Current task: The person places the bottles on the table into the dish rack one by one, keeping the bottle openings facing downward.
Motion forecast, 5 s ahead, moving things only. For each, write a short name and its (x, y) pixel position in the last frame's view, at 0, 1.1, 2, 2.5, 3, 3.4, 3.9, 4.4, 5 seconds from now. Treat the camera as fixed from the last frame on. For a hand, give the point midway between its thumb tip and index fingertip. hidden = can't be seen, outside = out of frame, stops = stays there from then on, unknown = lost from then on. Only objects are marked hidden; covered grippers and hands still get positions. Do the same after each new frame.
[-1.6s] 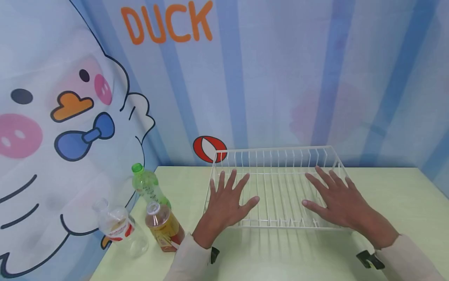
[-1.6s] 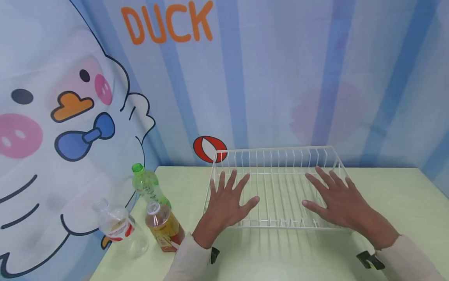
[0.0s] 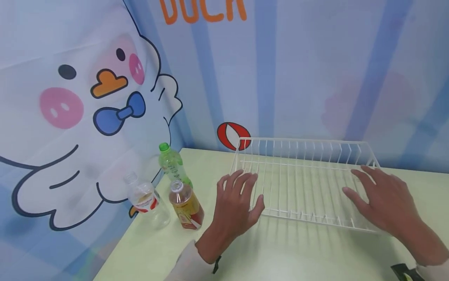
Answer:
red and gold labeled iced tea bottle: (187, 206) (187, 206) (186, 203) (186, 203) (188, 202) (191, 198) (204, 191) (224, 184) (248, 186)
left hand: (257, 183) (194, 205) (190, 201) (193, 200) (195, 200) (197, 196) (206, 188) (221, 182) (242, 183)
right hand: (339, 178) (350, 172) (354, 174) (354, 181) (355, 181) (355, 181) (350, 179) (345, 181) (326, 187)

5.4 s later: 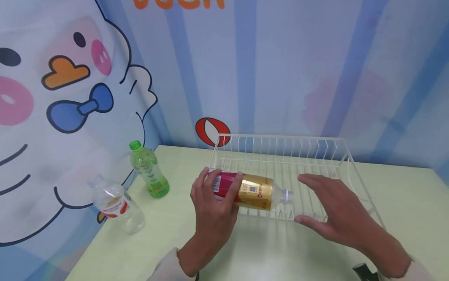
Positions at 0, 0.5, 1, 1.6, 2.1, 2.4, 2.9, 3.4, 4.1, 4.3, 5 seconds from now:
red and gold labeled iced tea bottle: (247, 191) (264, 198) (265, 198) (267, 195) (263, 195) (251, 191) (230, 171) (220, 158) (225, 152) (227, 150) (229, 152)
left hand: (237, 184) (255, 190) (250, 190) (245, 183) (242, 181) (235, 178) (220, 160) (216, 146) (224, 138) (227, 138) (229, 136)
right hand: (292, 192) (283, 197) (283, 198) (286, 197) (283, 199) (296, 199) (334, 197) (338, 199) stops

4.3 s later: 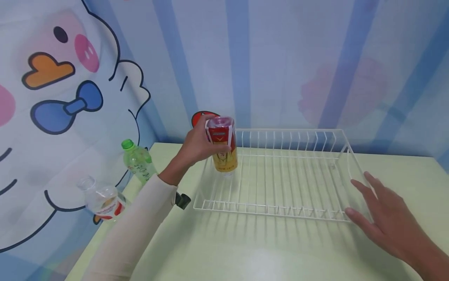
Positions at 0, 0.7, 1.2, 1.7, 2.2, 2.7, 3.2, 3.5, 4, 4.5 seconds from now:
left hand: (223, 133) (225, 131) (229, 134) (222, 129) (196, 134) (122, 175) (113, 208) (124, 210) (126, 208) (130, 201)

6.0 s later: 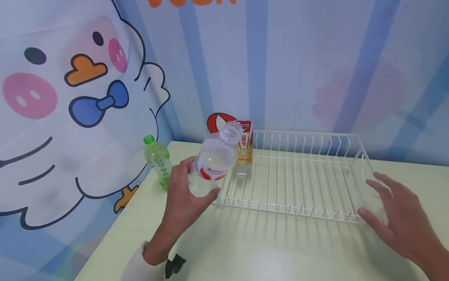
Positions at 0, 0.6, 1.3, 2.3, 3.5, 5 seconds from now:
clear water bottle with red and white label: (213, 162) (259, 170) (291, 184) (303, 189) (304, 174) (281, 151)
left hand: (209, 172) (238, 173) (261, 177) (266, 175) (268, 152) (273, 127)
right hand: (350, 190) (345, 183) (321, 188) (319, 192) (319, 189) (342, 194)

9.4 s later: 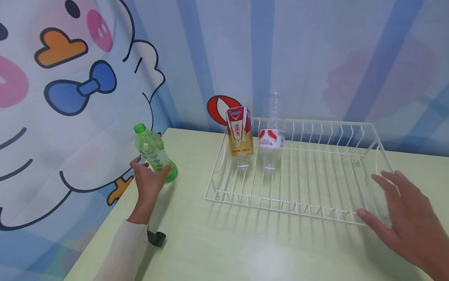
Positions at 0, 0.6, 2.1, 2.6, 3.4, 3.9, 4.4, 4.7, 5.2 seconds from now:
green tea bottle: (155, 153) (155, 153) (201, 151) (233, 167) (287, 190) (289, 189) (289, 185) (285, 180) (285, 180)
left hand: (160, 159) (167, 161) (191, 153) (216, 162) (259, 178) (259, 172) (251, 160) (252, 153) (254, 152)
right hand: (353, 188) (352, 188) (353, 187) (343, 186) (311, 196) (313, 197) (318, 197) (315, 199) (314, 199)

